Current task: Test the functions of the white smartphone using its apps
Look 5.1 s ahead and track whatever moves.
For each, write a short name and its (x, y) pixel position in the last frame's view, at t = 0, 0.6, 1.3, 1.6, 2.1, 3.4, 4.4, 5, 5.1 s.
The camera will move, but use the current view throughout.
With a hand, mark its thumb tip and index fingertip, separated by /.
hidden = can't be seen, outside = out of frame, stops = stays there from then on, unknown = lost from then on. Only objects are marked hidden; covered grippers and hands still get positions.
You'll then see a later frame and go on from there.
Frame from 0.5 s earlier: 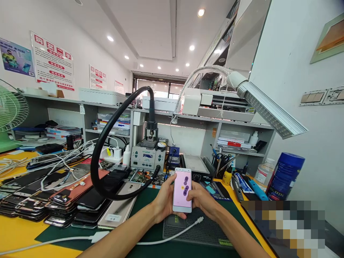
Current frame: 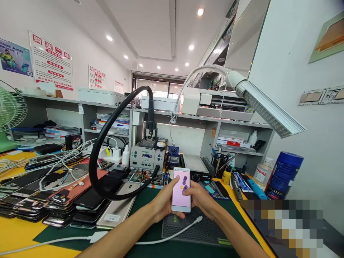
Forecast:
left hand: (181, 180)/(189, 188) (179, 192)/(189, 192) (183, 185)/(191, 191) (172, 171)/(191, 189) (173, 172)/(190, 188) (179, 175)/(194, 190) (181, 178)/(191, 190) (172, 171)/(190, 186) (172, 171)/(190, 186)
right hand: (184, 193)/(177, 182) (183, 186)/(178, 183) (193, 171)/(176, 182) (192, 171)/(176, 180) (188, 175)/(179, 181) (186, 179)/(180, 185) (191, 171)/(178, 185) (186, 194)/(180, 184) (186, 187)/(179, 183)

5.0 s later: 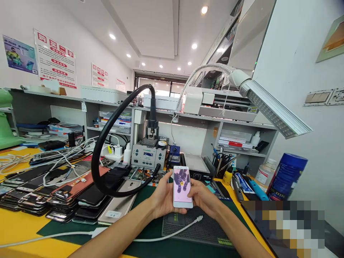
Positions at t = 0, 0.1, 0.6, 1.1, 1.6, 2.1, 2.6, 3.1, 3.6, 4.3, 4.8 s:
left hand: (173, 170)/(190, 185) (173, 170)/(190, 185) (183, 197)/(187, 187) (176, 170)/(190, 185) (180, 176)/(189, 188) (181, 190)/(189, 187) (176, 170)/(192, 185) (174, 170)/(191, 184) (184, 195)/(189, 187) (179, 198)/(188, 189) (180, 196)/(188, 189)
right hand: (187, 192)/(180, 183) (186, 186)/(180, 182) (190, 172)/(179, 179) (191, 171)/(179, 179) (190, 172)/(179, 180) (190, 172)/(179, 179) (190, 172)/(180, 178) (187, 196)/(181, 183) (190, 192)/(180, 180) (189, 195)/(180, 182) (189, 195)/(180, 182)

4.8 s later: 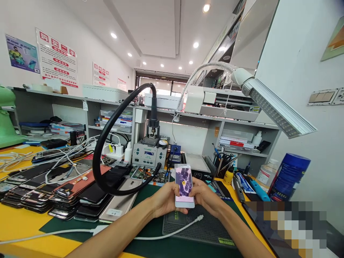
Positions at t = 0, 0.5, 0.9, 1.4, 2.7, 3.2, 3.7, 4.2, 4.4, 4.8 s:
left hand: (181, 195)/(189, 188) (179, 173)/(190, 185) (177, 172)/(189, 187) (177, 171)/(191, 186) (178, 172)/(192, 185) (182, 177)/(190, 186) (182, 179)/(188, 186) (180, 172)/(192, 188) stops
right hand: (190, 194)/(180, 181) (188, 177)/(180, 179) (188, 176)/(179, 181) (186, 177)/(179, 181) (187, 176)/(180, 182) (187, 176)/(180, 183) (186, 178)/(180, 184) (188, 192)/(182, 182) (188, 197)/(181, 182) (187, 197)/(180, 182)

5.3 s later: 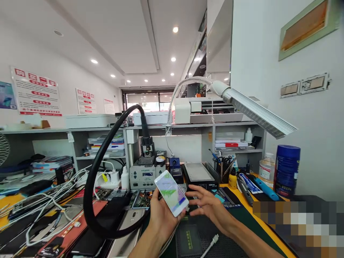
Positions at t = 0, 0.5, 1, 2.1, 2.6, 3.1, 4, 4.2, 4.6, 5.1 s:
white smartphone: (171, 193) (142, 184) (126, 186) (130, 188) (130, 189) (130, 188) (180, 196) (182, 197) (184, 199) (185, 201)
left hand: (162, 185)/(176, 188) (134, 185)/(145, 179) (120, 191)/(129, 180) (127, 191)/(132, 179) (128, 191)/(133, 179) (127, 190)/(135, 178) (174, 184)/(188, 190) (175, 185)/(190, 194) (177, 186)/(193, 196) (178, 187)/(195, 199)
right hand: (197, 200)/(188, 187) (193, 201)/(184, 197) (191, 198)/(185, 199) (191, 196)/(185, 201) (191, 197)/(185, 202) (191, 198)/(185, 203) (194, 201)/(186, 188) (195, 209)/(186, 187) (195, 217)/(182, 190) (190, 209)/(182, 194)

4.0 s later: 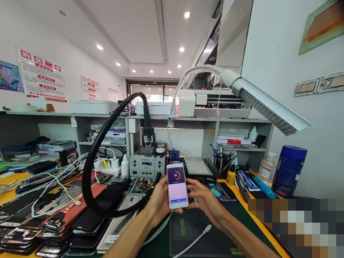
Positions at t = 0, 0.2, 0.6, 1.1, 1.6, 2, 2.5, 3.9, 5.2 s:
white smartphone: (177, 186) (179, 187) (181, 189) (182, 191) (183, 193) stops
left hand: (172, 175)/(186, 182) (173, 175)/(187, 185) (175, 177)/(190, 187) (176, 178)/(192, 190) stops
right hand: (191, 192)/(184, 179) (191, 200)/(184, 178) (191, 207)/(180, 181) (186, 199)/(179, 184) (187, 186)/(181, 187) (189, 183)/(181, 186) (187, 201)/(180, 189) (188, 185)/(182, 189) (185, 194)/(179, 189)

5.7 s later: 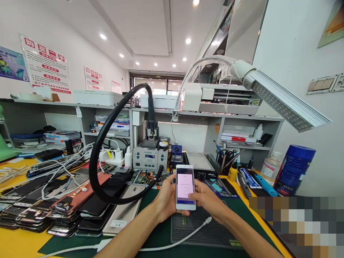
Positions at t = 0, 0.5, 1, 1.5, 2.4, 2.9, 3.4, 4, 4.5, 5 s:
right hand: (188, 194)/(182, 182) (189, 197)/(182, 182) (189, 187)/(183, 182) (191, 178)/(184, 183) (189, 180)/(183, 181) (190, 180)/(183, 180) (188, 192)/(182, 181) (189, 196)/(182, 184) (189, 180)/(183, 182) (189, 180)/(183, 181)

